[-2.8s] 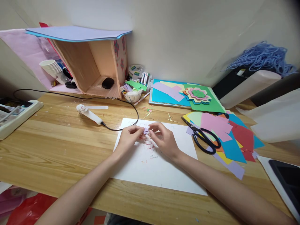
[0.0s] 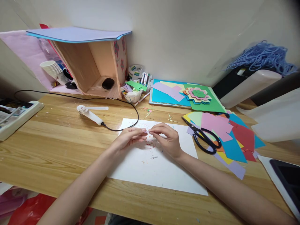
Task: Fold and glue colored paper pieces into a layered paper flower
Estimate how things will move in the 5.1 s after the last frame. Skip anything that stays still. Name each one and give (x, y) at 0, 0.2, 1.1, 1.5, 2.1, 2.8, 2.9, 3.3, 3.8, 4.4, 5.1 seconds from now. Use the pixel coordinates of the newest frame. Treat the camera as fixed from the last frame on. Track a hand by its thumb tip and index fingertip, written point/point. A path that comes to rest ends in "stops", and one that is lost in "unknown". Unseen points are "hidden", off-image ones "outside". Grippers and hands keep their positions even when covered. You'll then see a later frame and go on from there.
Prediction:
left hand: (146, 130)/(147, 131) (145, 130)/(145, 129) (147, 134)/(146, 127) (144, 131)/(143, 127) (150, 134)/(146, 129) (147, 131)/(146, 126) (147, 131)/(147, 126) (149, 133)/(146, 128) (148, 132)/(147, 130) (147, 129)/(145, 129) (145, 130)/(143, 132)

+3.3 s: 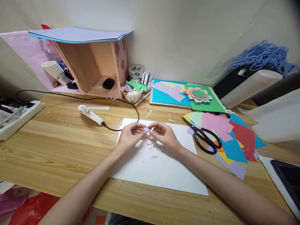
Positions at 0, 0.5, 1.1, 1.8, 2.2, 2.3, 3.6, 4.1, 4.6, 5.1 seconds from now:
small folded lavender paper piece: (147, 129) (148, 130) (147, 129) (146, 132) (146, 133) (146, 133) (149, 132) (138, 126) (69, 133) (69, 132)
white hot glue gun: (89, 113) (89, 113) (89, 113) (89, 113) (89, 113) (89, 113) (89, 113) (89, 113) (89, 113) (94, 121)
left hand: (149, 133)/(146, 128) (149, 132)/(148, 130) (147, 129)/(146, 129) (146, 130)/(144, 132) (145, 131)/(144, 133) (145, 132)/(144, 133) (149, 131)/(147, 130) (138, 125)/(137, 125) (69, 133)/(72, 133) (65, 133)/(69, 132)
right hand: (150, 132)/(149, 129) (150, 131)/(149, 129) (150, 132)/(150, 130) (149, 133)/(149, 132) (149, 135)/(148, 132) (150, 136)/(148, 133) (151, 131)/(150, 132) (153, 129)/(151, 128) (104, 126)/(106, 118) (91, 130)/(95, 132)

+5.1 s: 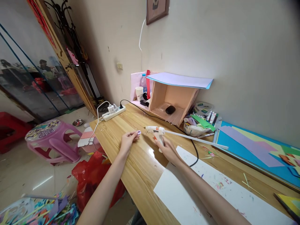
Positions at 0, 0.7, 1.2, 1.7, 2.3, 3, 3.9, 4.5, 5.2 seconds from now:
right hand: (156, 140)/(155, 142) (157, 146)/(156, 147) stops

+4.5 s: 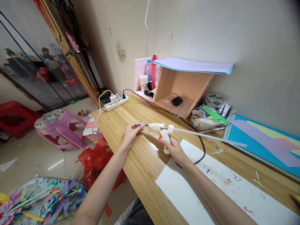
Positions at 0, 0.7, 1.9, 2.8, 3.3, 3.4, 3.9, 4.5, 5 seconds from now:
small folded lavender paper piece: (142, 125) (142, 124) (142, 125) (167, 137) (238, 169) (236, 169) (234, 169) (235, 170) (229, 165)
white hot glue gun: (163, 131) (163, 130) (165, 129) (156, 111) stops
left hand: (145, 125)/(143, 125) (144, 125)/(142, 124) (144, 125)/(142, 124) (169, 138)/(168, 138) (248, 173)/(237, 171) (246, 175)/(236, 172) (240, 172)/(231, 170) (243, 175)/(232, 171) (236, 169)/(227, 166)
right hand: (162, 138)/(160, 141) (162, 138)/(160, 141) (164, 137)/(162, 139) (174, 129)/(170, 127) (245, 173)/(237, 170) (243, 172)/(237, 173) (243, 172)/(232, 171) (241, 174)/(231, 171) (248, 174)/(234, 171)

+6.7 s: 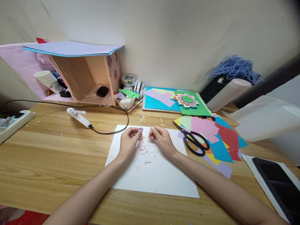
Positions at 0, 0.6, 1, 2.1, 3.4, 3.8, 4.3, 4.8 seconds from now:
small folded lavender paper piece: (141, 129) (142, 130) (142, 130) (141, 130) (131, 126) stops
black scissors: (190, 137) (190, 137) (190, 137) (181, 125) (148, 147) stops
left hand: (143, 130)/(141, 130) (143, 130)/(142, 131) (145, 131)/(142, 132) (144, 131)/(141, 131) (134, 126)/(133, 130) stops
right hand: (152, 128)/(150, 136) (149, 131)/(149, 133) (153, 127)/(152, 127) (176, 124)/(177, 131) (148, 140)/(145, 153) (148, 141)/(145, 153) (148, 142)/(145, 154) (145, 146)/(145, 154)

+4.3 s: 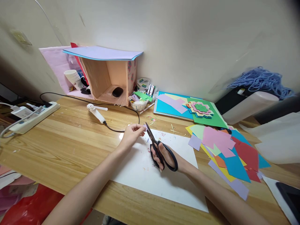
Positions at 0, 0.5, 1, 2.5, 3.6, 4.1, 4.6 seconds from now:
right hand: (160, 143)/(154, 156) (157, 147)/(155, 156) (157, 144)/(154, 152) (157, 141)/(151, 155) (154, 145)/(154, 157) (153, 146)/(155, 158) (150, 148)/(156, 157)

